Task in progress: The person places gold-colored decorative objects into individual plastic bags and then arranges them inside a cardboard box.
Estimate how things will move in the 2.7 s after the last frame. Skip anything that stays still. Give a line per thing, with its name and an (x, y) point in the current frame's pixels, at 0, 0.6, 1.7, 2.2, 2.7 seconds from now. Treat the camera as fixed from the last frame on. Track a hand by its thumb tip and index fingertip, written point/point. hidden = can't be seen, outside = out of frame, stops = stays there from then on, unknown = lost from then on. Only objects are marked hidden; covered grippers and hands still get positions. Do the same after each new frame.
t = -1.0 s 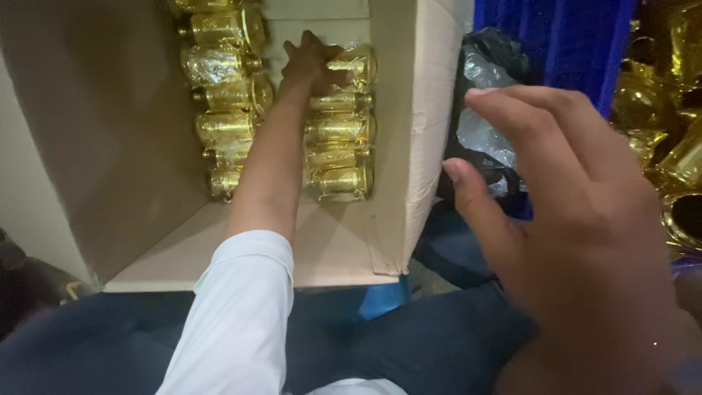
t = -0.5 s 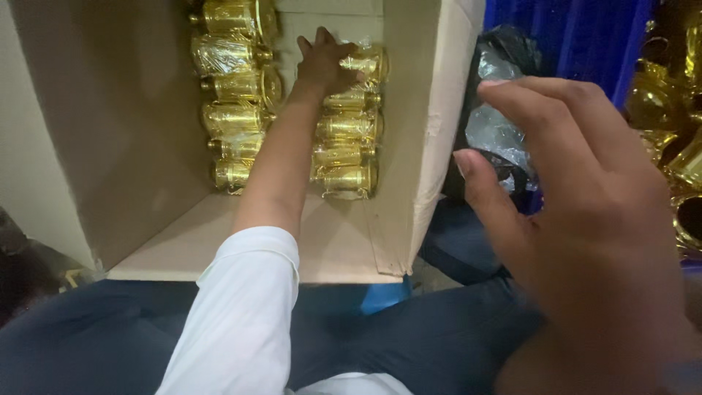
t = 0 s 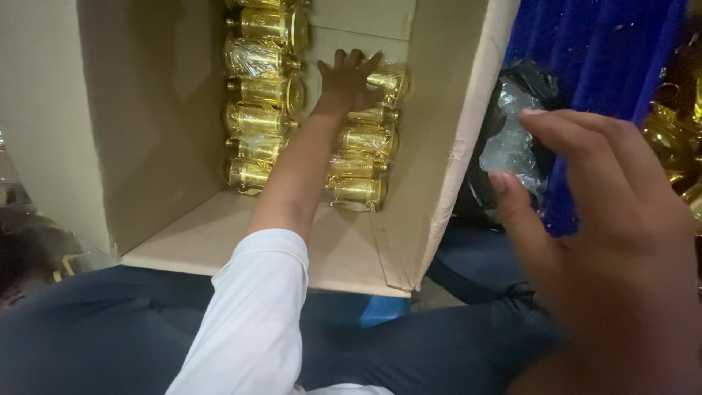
gold decorative object in clear plastic bag: (380, 82) (381, 75) (383, 74) (397, 73) (502, 162)
left hand: (388, 90)/(381, 53) (386, 72)/(356, 49) (389, 79)/(355, 55) (393, 77)/(372, 57) (271, 122)/(269, 65)
right hand: (502, 176)/(532, 120) (508, 180)/(534, 123) (493, 187)/(519, 120) (495, 184)/(521, 122) (551, 166)/(580, 104)

